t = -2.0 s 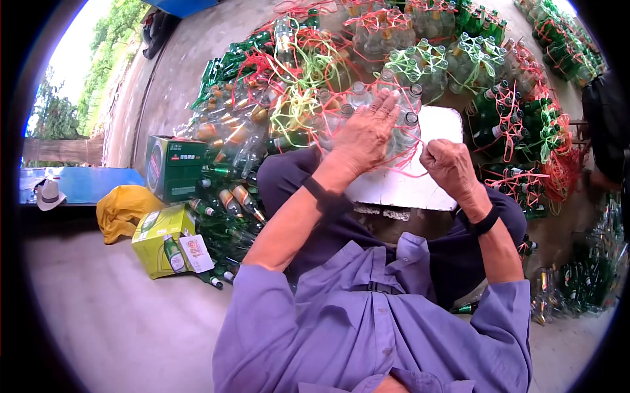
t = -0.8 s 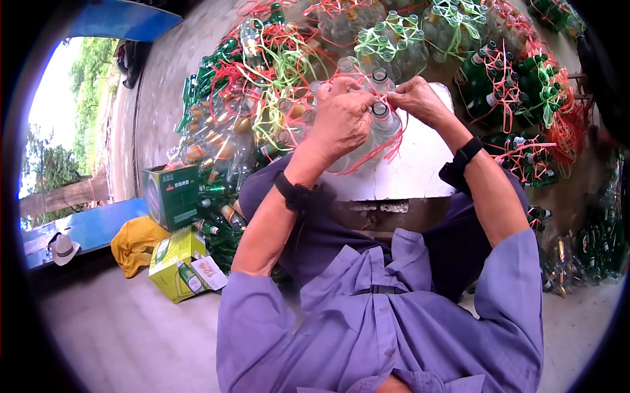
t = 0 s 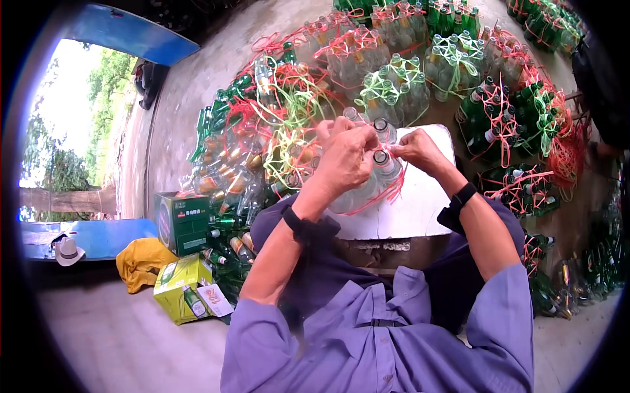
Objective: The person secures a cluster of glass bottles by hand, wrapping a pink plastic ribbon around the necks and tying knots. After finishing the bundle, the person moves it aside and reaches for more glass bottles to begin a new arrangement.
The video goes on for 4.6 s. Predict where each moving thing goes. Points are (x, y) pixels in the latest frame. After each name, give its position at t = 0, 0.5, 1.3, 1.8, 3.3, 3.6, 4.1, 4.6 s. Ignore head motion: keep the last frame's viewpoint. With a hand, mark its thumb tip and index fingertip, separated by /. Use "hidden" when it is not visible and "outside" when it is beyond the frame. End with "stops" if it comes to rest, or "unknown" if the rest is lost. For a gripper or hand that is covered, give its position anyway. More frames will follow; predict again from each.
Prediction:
cluster of clear glass bottles: (356, 159) (353, 161) (354, 163) (351, 163) (346, 175) (342, 172) (329, 175) (320, 174)
pink plastic ribbon: (388, 151) (385, 151) (397, 152) (400, 153) (398, 196) (386, 208) (375, 216) (380, 227)
left hand: (368, 152)/(374, 145) (344, 153)/(344, 147) (343, 149)/(341, 141) (357, 177)/(339, 145) (330, 184)/(302, 154) (328, 178)/(304, 147) (319, 198)/(301, 171) (369, 223)/(373, 217)
right hand: (386, 147)/(408, 154) (393, 148)/(400, 158) (413, 148)/(428, 163) (414, 153)/(434, 164) (412, 199)/(429, 210) (402, 216)/(419, 225) (389, 228)/(404, 237) (387, 233)/(397, 249)

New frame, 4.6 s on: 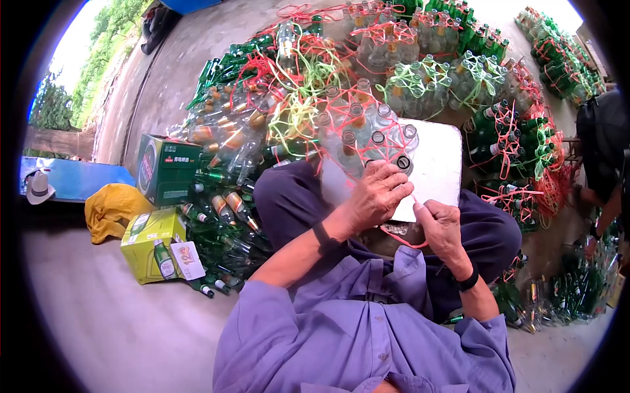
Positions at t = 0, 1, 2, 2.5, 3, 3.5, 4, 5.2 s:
pink plastic ribbon: (412, 196) (409, 188) (403, 181) (394, 172) (396, 172) (399, 175) (398, 167) (405, 184)
left hand: (403, 191)/(410, 185) (403, 204)/(410, 194) (404, 213)/(410, 204) (390, 180)/(395, 158) (385, 171)/(390, 156) (390, 173)/(391, 161) (392, 168)/(390, 165) (392, 167)/(391, 160)
right hand: (418, 203)/(424, 221) (395, 168)/(410, 159) (405, 172)/(398, 179) (402, 169)/(397, 178) (401, 174)/(404, 188) (403, 176)/(404, 183) (399, 163)/(398, 176) (412, 188)/(410, 208)

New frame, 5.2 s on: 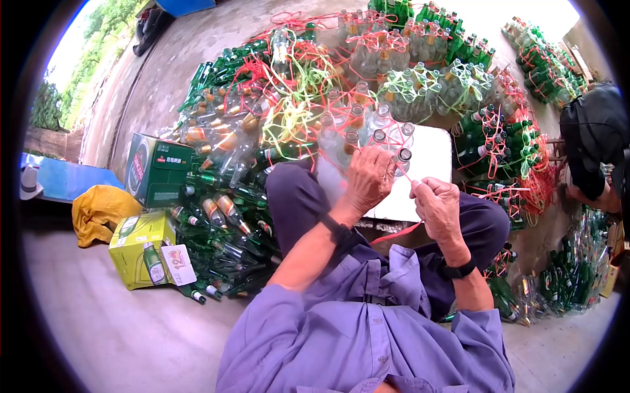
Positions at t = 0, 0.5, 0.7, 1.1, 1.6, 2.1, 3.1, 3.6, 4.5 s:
pink plastic ribbon: (407, 177) (410, 190) (412, 187) (413, 187) (411, 169) (408, 158) (404, 165) (405, 159) (402, 167)
right hand: (414, 180)/(413, 198) (418, 199)/(420, 219) (423, 200)/(428, 219) (425, 198)/(431, 217) (421, 170)/(425, 187) (417, 166)/(425, 176) (401, 153)/(412, 150) (400, 149)/(417, 155) (391, 138)/(395, 125)

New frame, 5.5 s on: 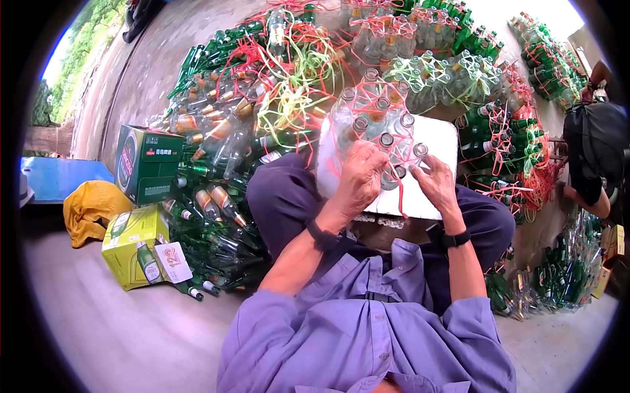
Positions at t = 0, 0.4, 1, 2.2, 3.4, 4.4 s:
cluster of clear glass bottles: (376, 126) (374, 129) (371, 130) (357, 132) (365, 129) (364, 130)
pink plastic ribbon: (398, 179) (397, 182) (386, 189) (376, 162) stops
left hand: (385, 162)/(386, 158) (383, 161)/(385, 158) (378, 162)/(379, 159) (375, 153)/(372, 151) (373, 149)/(373, 151) (371, 148)/(372, 152)
right hand: (411, 161)/(415, 152) (402, 183)/(393, 196) (386, 193)/(384, 198) (382, 154)/(387, 160) (380, 158)/(382, 153) (385, 159)/(390, 163)

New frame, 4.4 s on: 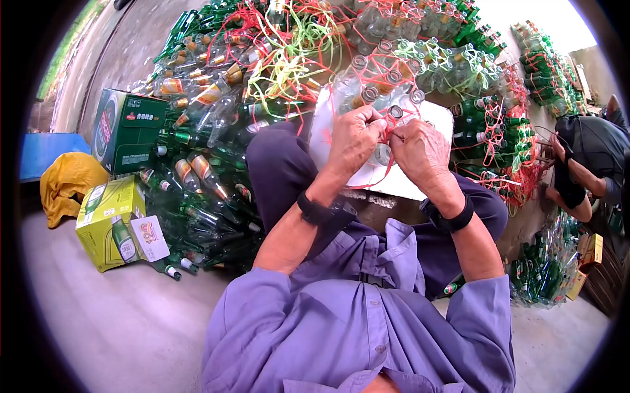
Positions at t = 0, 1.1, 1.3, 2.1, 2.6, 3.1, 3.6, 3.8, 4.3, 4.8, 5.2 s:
pink plastic ribbon: (388, 138) (387, 136) (388, 136) (387, 136) (389, 138) (391, 146) (391, 158) (393, 158) (392, 157) (397, 156) (391, 158)
left hand: (383, 120)/(382, 124) (382, 120)/(381, 123) (381, 120)/(380, 123) (383, 120)/(382, 122) (385, 120)/(383, 122) (390, 121)/(387, 123) (390, 119)/(389, 123) (390, 118)/(388, 122) (392, 118)/(390, 122) (392, 108)/(393, 98) (405, 120)/(408, 107)
right hand: (395, 133)/(399, 138) (391, 135)/(393, 131) (393, 134)/(397, 127) (390, 127)/(394, 126) (393, 138)/(402, 139) (391, 158)/(396, 160) (383, 187)/(392, 187) (385, 189)/(394, 188) (385, 190)/(393, 190) (405, 158)/(405, 160) (392, 166)/(390, 174)

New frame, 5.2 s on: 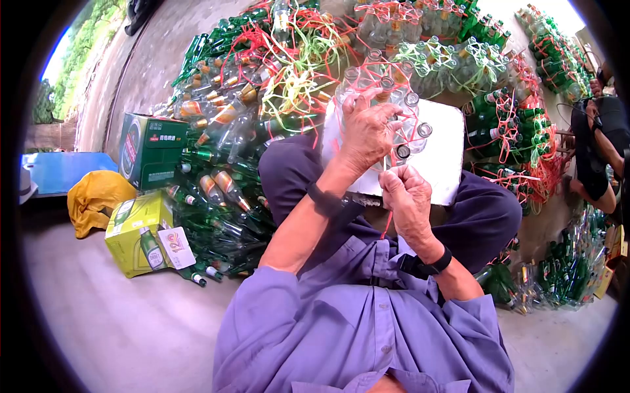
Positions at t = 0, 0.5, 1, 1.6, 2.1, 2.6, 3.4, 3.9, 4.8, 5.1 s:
pink plastic ribbon: (387, 163) (386, 168) (393, 164) (394, 173) (401, 164) (402, 144) (408, 154) (408, 151) (401, 144) (395, 141)
left hand: (399, 124)/(401, 111) (400, 124)/(401, 112) (400, 125)/(398, 106) (381, 134)/(382, 126) (381, 134)/(382, 127) (380, 136)/(382, 128) (380, 134)/(383, 127) (381, 150)/(389, 142) (385, 149)/(390, 141) (383, 143)/(389, 134)
right hand: (386, 170)/(386, 178) (373, 181)/(375, 188) (377, 187)/(378, 191) (405, 191)/(403, 186) (420, 171)/(407, 154) (422, 143)/(417, 140) (422, 141)/(423, 150) (426, 130)/(431, 140) (418, 128)/(427, 133) (403, 132)/(410, 137)

